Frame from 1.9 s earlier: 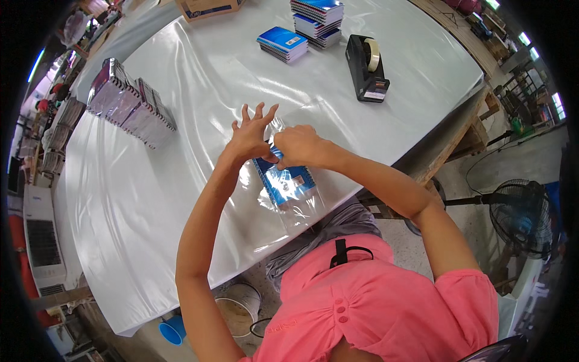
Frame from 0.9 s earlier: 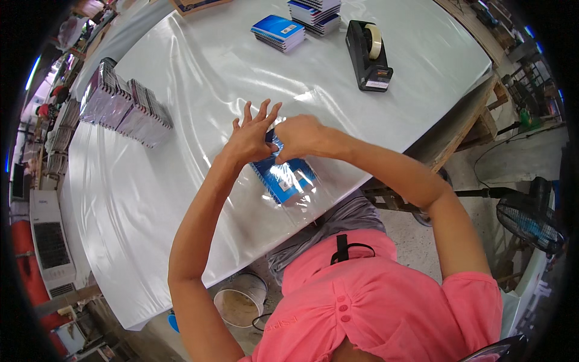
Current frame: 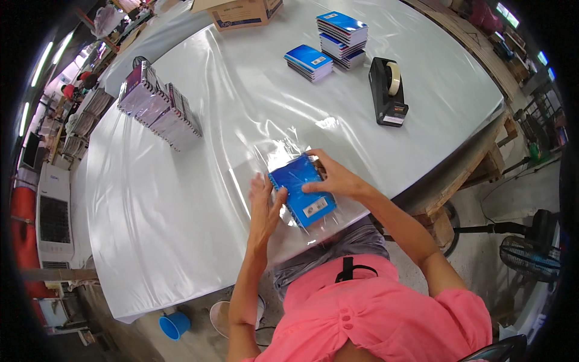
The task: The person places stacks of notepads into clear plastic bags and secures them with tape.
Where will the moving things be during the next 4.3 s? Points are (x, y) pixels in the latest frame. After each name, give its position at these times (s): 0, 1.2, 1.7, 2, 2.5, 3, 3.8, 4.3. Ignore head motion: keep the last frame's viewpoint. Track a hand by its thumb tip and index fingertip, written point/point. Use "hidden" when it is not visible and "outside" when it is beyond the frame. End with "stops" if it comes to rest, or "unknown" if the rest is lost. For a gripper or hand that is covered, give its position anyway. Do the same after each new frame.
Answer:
left hand: (286, 191)/(267, 171) (281, 209)/(277, 183) (284, 204)/(279, 181) (284, 200)/(284, 183) (287, 186)/(287, 161) (282, 181)/(285, 173) (278, 207)/(297, 170) (282, 205)/(300, 175)
right hand: (302, 189)/(304, 157) (308, 213)/(304, 182) (302, 196)/(302, 184) (302, 192)/(305, 184) (303, 178)/(309, 173) (300, 181)/(291, 163) (311, 204)/(298, 185) (405, 97)/(408, 101)

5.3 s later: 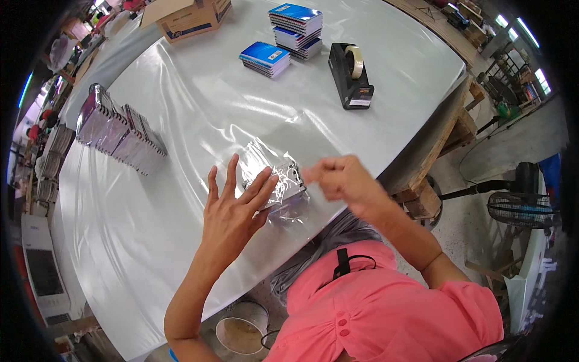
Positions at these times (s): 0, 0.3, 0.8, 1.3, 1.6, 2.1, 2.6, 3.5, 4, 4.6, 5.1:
notepad stack in clear plastic wrap: (280, 190) (282, 189) (284, 185) (281, 186) (279, 187) (266, 190) (265, 191) (280, 191) (278, 193) (275, 184) (272, 187)
left hand: (262, 213)/(276, 176) (267, 210)/(282, 174) (284, 190)/(277, 159) (287, 214)/(251, 141) (280, 205)/(244, 143) (177, 208)/(156, 191) (260, 248)/(198, 192) (259, 233)/(270, 186) (273, 192)/(229, 142) (236, 175)/(224, 143) (257, 224)/(248, 204)
right hand: (308, 172)/(310, 182) (285, 206)/(291, 213) (283, 201)/(295, 208) (276, 215)/(276, 185) (303, 178)/(308, 152) (257, 211)/(246, 200) (297, 210)/(264, 161) (310, 189)/(303, 183) (311, 189)/(313, 183) (302, 170)/(309, 165) (282, 211)/(274, 204)

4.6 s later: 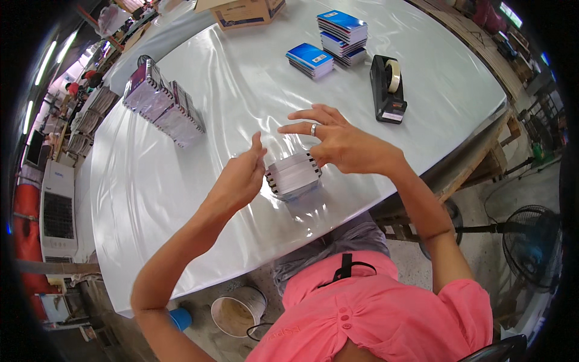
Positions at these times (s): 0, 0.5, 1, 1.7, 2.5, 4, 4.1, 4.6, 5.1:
left hand: (260, 162)/(255, 132) (271, 210)/(268, 190) (286, 208)/(295, 180) (291, 198)/(294, 177) (287, 204)/(285, 176) (285, 170)/(283, 150) (284, 173)/(289, 165) (284, 180)/(292, 163) (282, 202)/(291, 164)
right hand: (319, 169)/(326, 165) (293, 201)/(288, 193) (335, 183)/(330, 162) (308, 190)/(306, 181) (307, 192)/(304, 180) (298, 167)/(304, 157) (299, 168)/(299, 156) (304, 173)/(292, 162) (317, 196)/(296, 177)

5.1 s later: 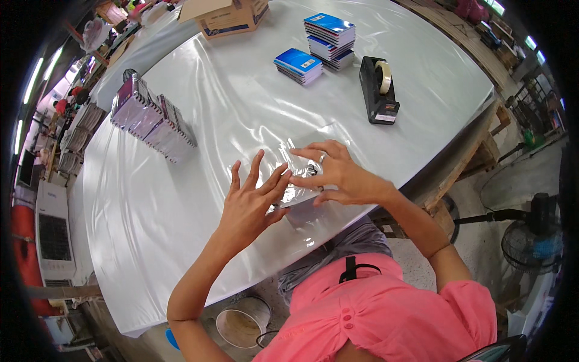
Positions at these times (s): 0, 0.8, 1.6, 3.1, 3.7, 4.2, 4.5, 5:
notepad stack in clear plastic wrap: (295, 187) (305, 199) (298, 194) (303, 189) (152, 188) (151, 159) (151, 153) (154, 159)
left hand: (282, 213)/(289, 175) (283, 211)/(294, 179) (283, 211)/(294, 180) (300, 207)/(297, 146) (167, 205)/(157, 172) (167, 176)/(158, 150) (172, 167)/(151, 151) (183, 188)/(158, 183)
right hand: (318, 205)/(295, 187) (386, 97)/(388, 102) (323, 170)/(324, 181) (310, 216)/(315, 211) (320, 219)/(323, 216) (321, 217)/(325, 215) (328, 206)/(329, 207) (309, 70)/(317, 79)

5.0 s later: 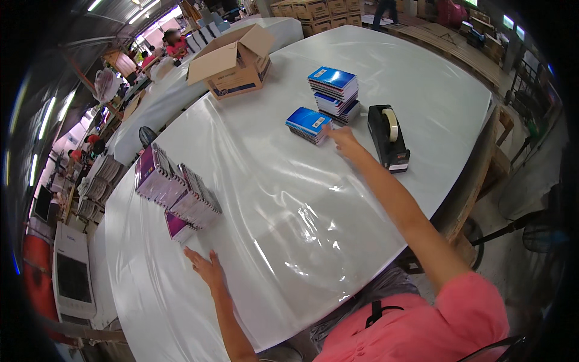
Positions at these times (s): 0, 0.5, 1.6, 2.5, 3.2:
short stack of blue spiral notepads: (308, 125) (312, 124) (309, 131) (298, 139) (236, 282)
left hand: (212, 250)/(187, 246) (213, 251)/(190, 245) (216, 251)/(198, 241) (216, 250)/(200, 240) (251, 306)/(200, 260)
right hand: (321, 127)/(329, 134) (312, 123)/(330, 126) (305, 135)/(316, 131) (295, 135)/(300, 135) (257, 293)/(246, 254)

